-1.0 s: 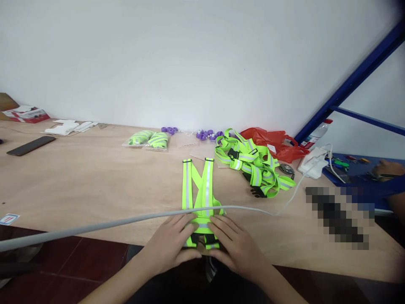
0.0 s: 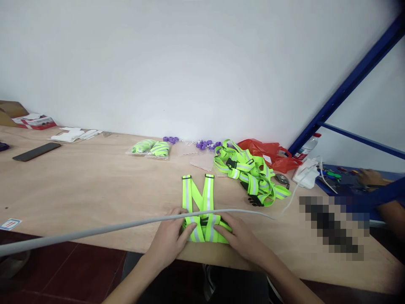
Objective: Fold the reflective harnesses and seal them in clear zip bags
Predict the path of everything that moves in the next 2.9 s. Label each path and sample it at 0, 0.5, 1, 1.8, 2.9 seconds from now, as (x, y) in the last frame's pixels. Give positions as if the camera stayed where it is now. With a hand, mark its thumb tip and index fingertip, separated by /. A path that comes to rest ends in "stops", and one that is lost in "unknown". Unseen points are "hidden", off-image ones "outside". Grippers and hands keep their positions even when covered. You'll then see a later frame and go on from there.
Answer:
neon yellow reflective harness: (202, 215) (199, 210) (202, 228) (201, 230) (204, 214)
left hand: (194, 222)/(194, 220) (192, 219)/(197, 214) (194, 259)/(200, 235) (191, 258)/(200, 237) (195, 212)/(199, 207)
right hand: (215, 224)/(209, 217) (213, 219)/(207, 213) (213, 280)/(209, 237) (224, 259)/(215, 250) (216, 208)/(208, 210)

